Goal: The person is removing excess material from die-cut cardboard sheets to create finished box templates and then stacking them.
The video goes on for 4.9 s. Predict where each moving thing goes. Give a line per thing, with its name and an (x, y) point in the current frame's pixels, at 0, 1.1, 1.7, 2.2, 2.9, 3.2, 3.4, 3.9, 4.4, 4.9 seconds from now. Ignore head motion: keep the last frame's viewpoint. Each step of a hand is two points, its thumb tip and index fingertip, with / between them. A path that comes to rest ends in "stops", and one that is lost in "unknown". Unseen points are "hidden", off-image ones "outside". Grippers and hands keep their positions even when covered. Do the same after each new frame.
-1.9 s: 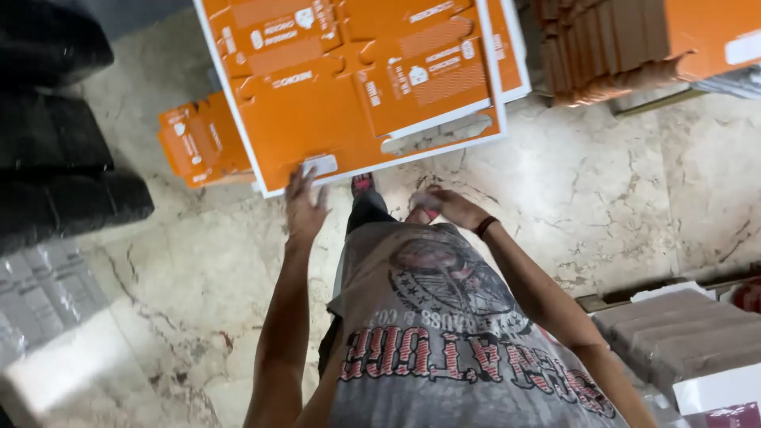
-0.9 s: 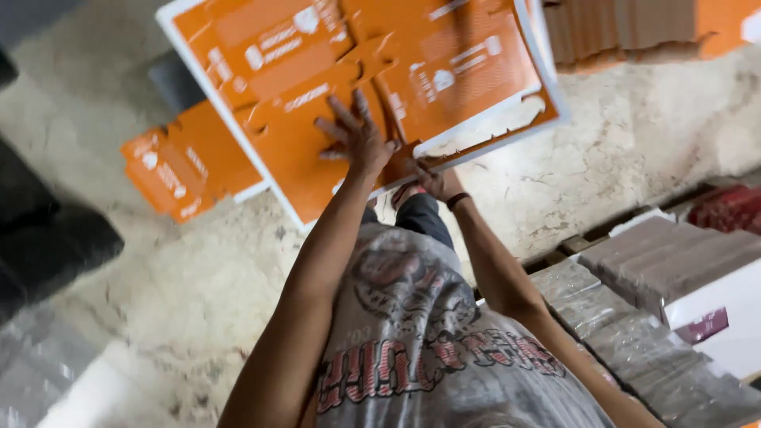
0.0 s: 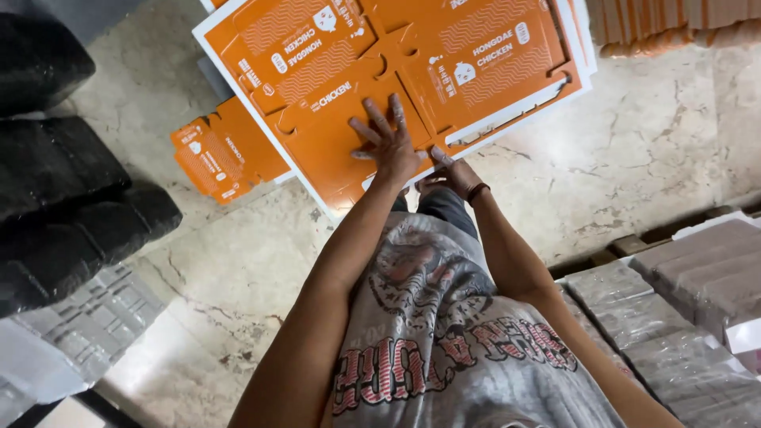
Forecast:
orange cardboard offcut frames with white border: (390, 57) (393, 66) (399, 57) (387, 50) (391, 57) (392, 51) (395, 50) (401, 60) (391, 60) (402, 86)
left hand: (423, 153)/(390, 98) (416, 156)/(403, 99) (425, 150)/(407, 96) (405, 169)/(414, 144) (420, 156)/(413, 119) (430, 139)/(417, 103) (416, 154)/(417, 109) (380, 164)/(417, 144) (363, 159)/(411, 150) (343, 174)/(392, 162)
right hand: (427, 148)/(429, 164) (433, 158)/(431, 151) (438, 146)/(441, 164) (445, 126)/(465, 128) (428, 147)/(442, 130) (440, 155)/(434, 143) (425, 138)/(441, 134) (442, 155)/(440, 169) (410, 162)/(412, 184) (392, 176)/(390, 191)

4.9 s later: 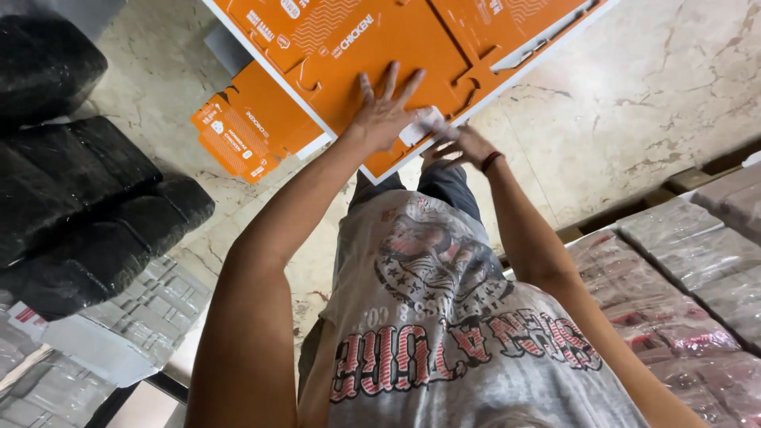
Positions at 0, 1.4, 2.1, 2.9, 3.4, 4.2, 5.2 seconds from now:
orange cardboard offcut frames with white border: (438, 12) (460, 57) (480, 65) (483, 67) (486, 60) outside outside
left hand: (380, 128)/(433, 106) (378, 159)/(423, 131) (396, 164)/(428, 118) (386, 147)/(426, 105) (395, 151)/(428, 106) (370, 124)/(351, 79) (365, 146)/(332, 141)
right hand: (435, 122)/(432, 141) (380, 170)/(383, 184) (390, 160)/(389, 170) (392, 157)/(383, 179) (396, 152)/(386, 161) (406, 172)/(408, 176) outside

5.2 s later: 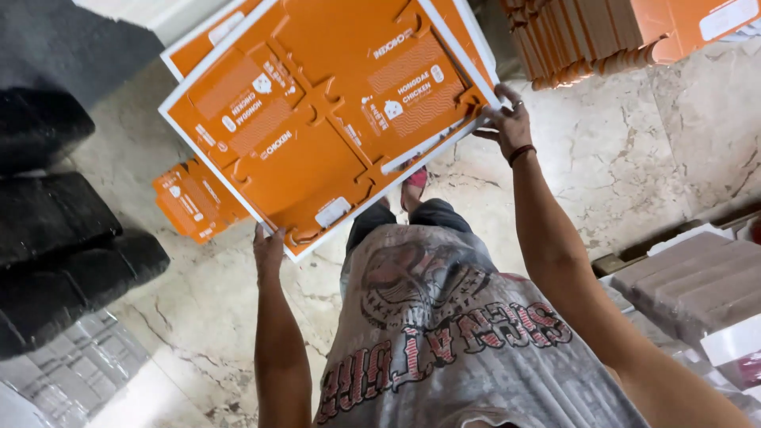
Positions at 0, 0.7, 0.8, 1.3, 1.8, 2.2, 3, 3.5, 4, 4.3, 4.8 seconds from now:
orange cardboard offcut frames with white border: (326, 109) (321, 119) (318, 107) (323, 99) (326, 86) (348, 97) (349, 104) (350, 109) outside outside outside
bunch of orange die-cut box templates: (271, 140) (276, 150) (271, 142) (277, 138) (296, 135) stops
left hand: (284, 228)/(259, 222) (276, 226)/(251, 223) (268, 215)/(229, 205) (240, 190)/(230, 159) (199, 181)/(195, 154) (250, 176)/(239, 149) unknown
right hand: (479, 112)/(497, 91) (477, 90)/(488, 73) (454, 82)/(471, 40) (439, 29)/(419, 8) outside (482, 36)/(464, 13) unknown

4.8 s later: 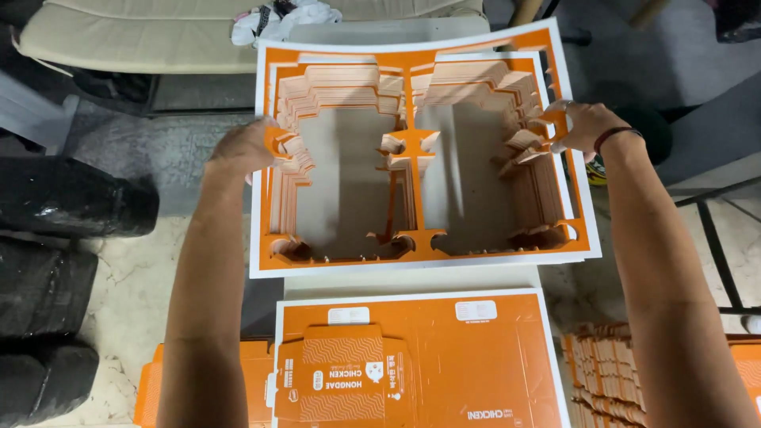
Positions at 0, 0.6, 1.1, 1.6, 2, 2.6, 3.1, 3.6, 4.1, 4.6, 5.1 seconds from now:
bunch of orange die-cut box templates: (345, 404) (345, 404) (345, 404) (345, 404) (345, 404) (345, 404) (344, 422) outside outside outside outside
left hand: (282, 167)/(276, 129) (277, 151)/(274, 122) (278, 164)/(280, 127) (280, 163)/(287, 133) (278, 166)/(284, 128) outside/(246, 418) outside outside outside outside outside
right hand: (549, 151)/(546, 113) (540, 158)/(538, 122) (539, 159)/(538, 123) (539, 157)/(540, 123) (536, 161)/(539, 120) outside/(479, 422) outside outside outside outside/(402, 415) outside/(242, 418)

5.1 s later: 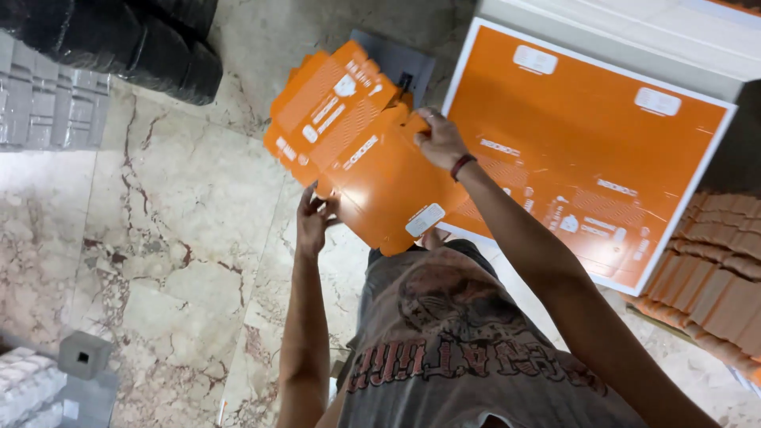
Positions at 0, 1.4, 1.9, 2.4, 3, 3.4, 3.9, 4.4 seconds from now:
bunch of orange die-cut box templates: (360, 150) (353, 103) stops
left hand: (333, 206)/(319, 179) (310, 108)/(297, 90) (294, 100)/(272, 85) (404, 194)/(396, 177) (433, 201)/(416, 185) (438, 198)/(422, 184) (442, 199)/(422, 184) (438, 192)/(421, 170)
right hand: (416, 136)/(416, 113) (396, 103)/(417, 114) (402, 100)/(420, 109) (538, 219)/(555, 210) (631, 266)/(633, 272) (638, 262)/(647, 274) (665, 271)/(645, 267) (640, 274)/(635, 273)

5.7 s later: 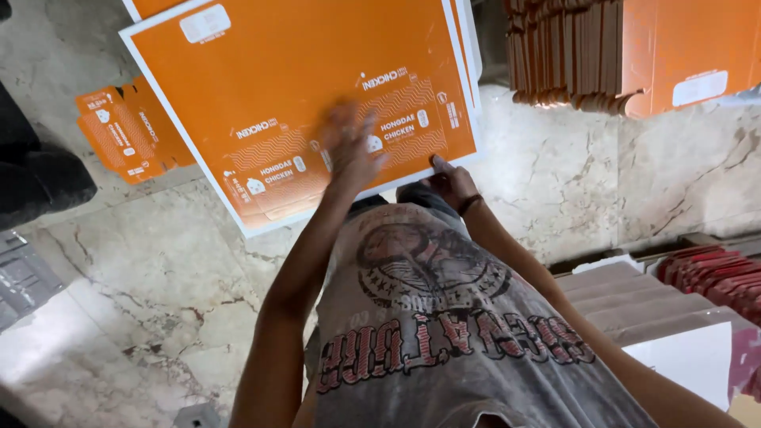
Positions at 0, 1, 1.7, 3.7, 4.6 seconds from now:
batch of orange printed cardboard sheets: (307, 95) (313, 83) (316, 66) (308, 93) (311, 98)
left hand: (383, 154)/(368, 114) (449, 117)/(443, 48) (437, 87)/(430, 15) (358, 141)/(365, 82) (322, 173)/(323, 117)
right hand: (435, 157)/(429, 164) (460, 125)/(468, 143) (463, 58)/(455, 89) (376, 166)/(370, 161) (344, 187)/(340, 189)

